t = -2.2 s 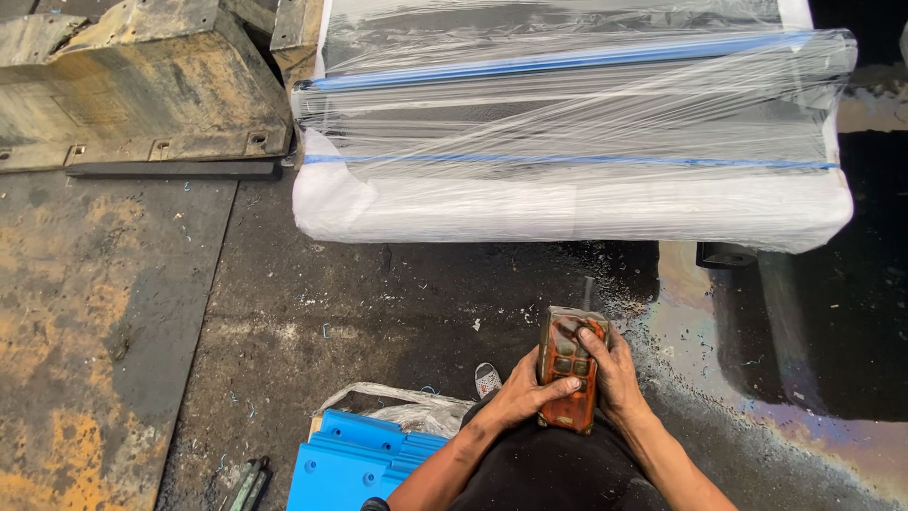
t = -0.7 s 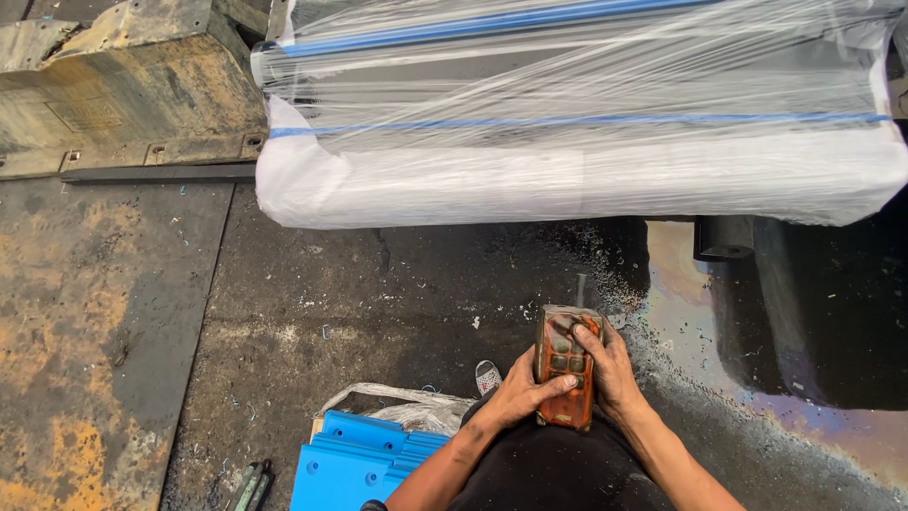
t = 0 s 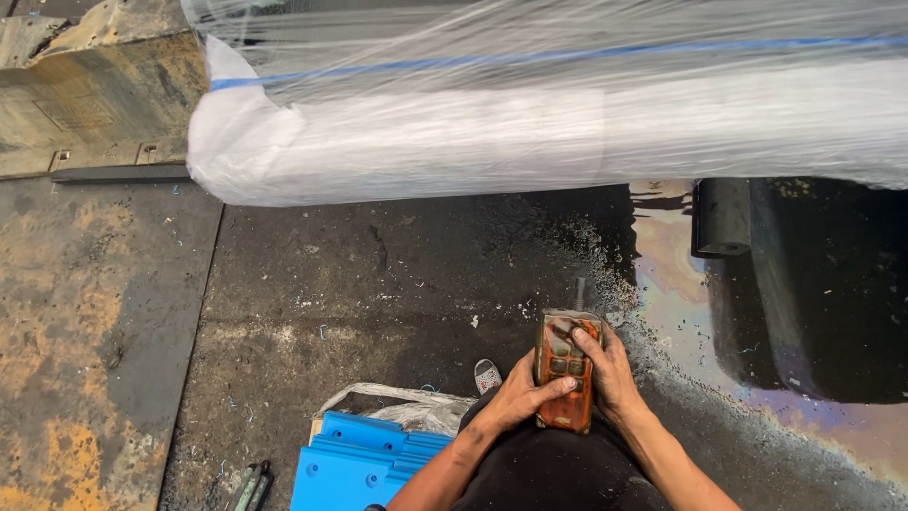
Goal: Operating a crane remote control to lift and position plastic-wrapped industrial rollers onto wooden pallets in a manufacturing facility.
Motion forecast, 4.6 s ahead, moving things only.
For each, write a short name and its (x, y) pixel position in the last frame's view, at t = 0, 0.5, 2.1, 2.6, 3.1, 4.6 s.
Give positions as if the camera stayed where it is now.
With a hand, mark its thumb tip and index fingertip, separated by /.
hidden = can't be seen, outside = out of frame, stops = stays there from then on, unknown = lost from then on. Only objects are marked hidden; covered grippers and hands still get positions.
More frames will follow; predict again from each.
orange crane remote control: (567, 370) (576, 363) hidden hidden hidden (791, 32)
plastic-wrapped bundle with blue straps: (560, 85) (560, 85) outside outside outside outside
left hand: (571, 383)/(564, 351) (504, 261)/(485, 240) (438, 33)/(426, 29) (441, 47)/(427, 41) (447, 71)/(433, 63) (217, 10)/(169, 4)

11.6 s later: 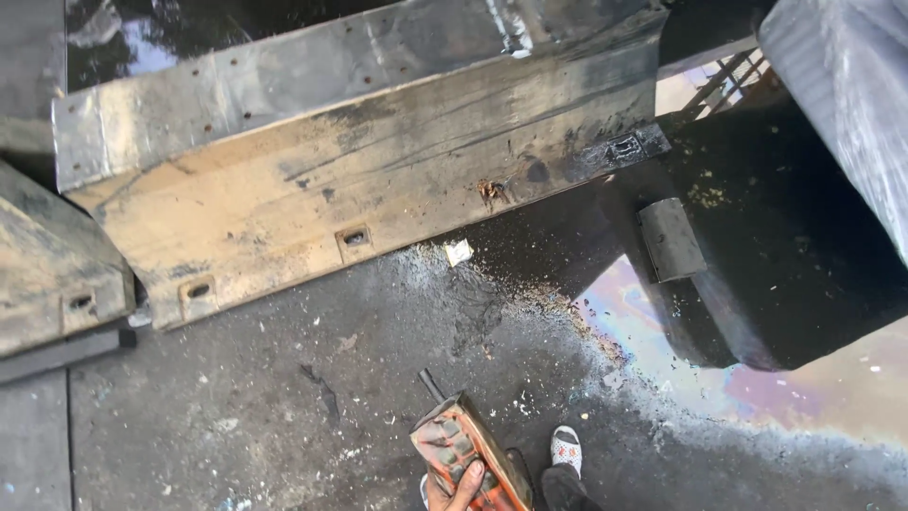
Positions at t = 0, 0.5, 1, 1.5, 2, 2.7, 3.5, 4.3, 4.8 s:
orange crane remote control: (465, 461) (448, 426) (478, 450) (487, 490) (495, 506) outside (537, 470) (537, 504) (536, 510)
left hand: (473, 470)/(458, 432) (460, 437)/(433, 400) (488, 454)/(468, 412) (503, 487)/(481, 440) (514, 508)/(495, 453) outside/(509, 458) outside/(511, 416) outside/(526, 449) outside/(523, 451)

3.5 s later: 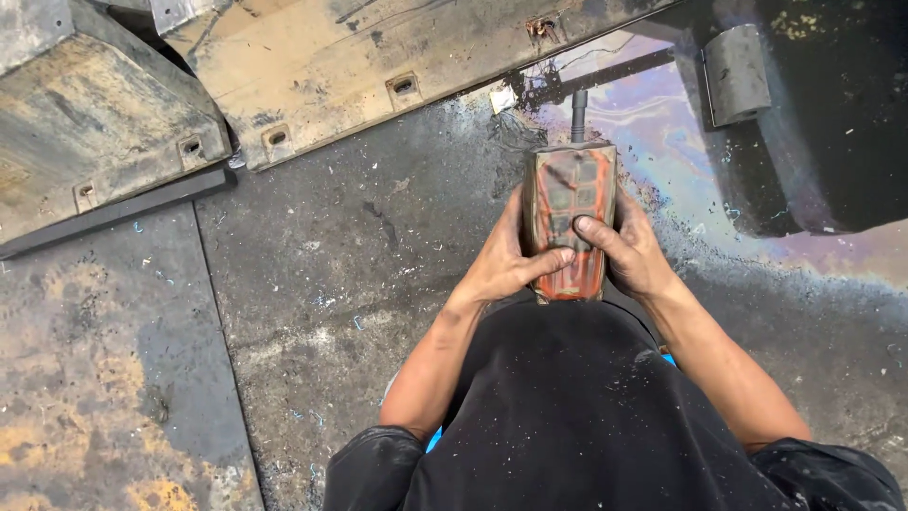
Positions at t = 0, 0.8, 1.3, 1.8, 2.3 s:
orange crane remote control: (572, 221) (571, 250) (570, 255) (541, 258) (453, 257)
left hand: (572, 256)/(545, 174) (576, 273)/(560, 200) (575, 275)/(557, 204) (548, 270)/(526, 212) (453, 259)/(431, 232)
right hand: (582, 224)/(581, 174) (587, 248)/(587, 190) (583, 249)/(580, 190) (565, 238)/(560, 193) (627, 202)/(630, 205)

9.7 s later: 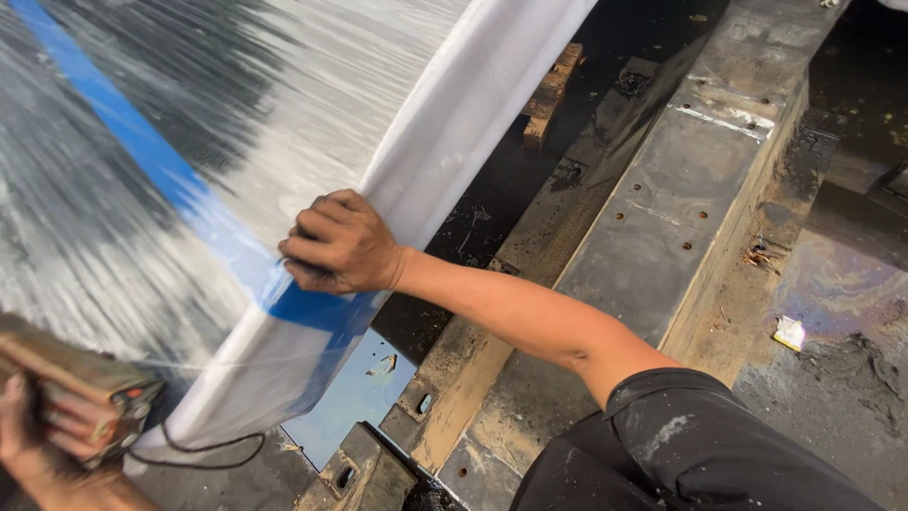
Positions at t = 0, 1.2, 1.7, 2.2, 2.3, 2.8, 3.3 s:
orange crane remote control: hidden hidden (323, 126) (437, 2) outside outside outside
plastic-wrapped bundle with blue straps: (213, 170) hidden (403, 116) outside outside outside outside
right hand: (284, 266)/(290, 249) outside (790, 419)/(792, 410) (729, 212)/(736, 198) (707, 177)/(723, 151) (610, 17)/outside outside

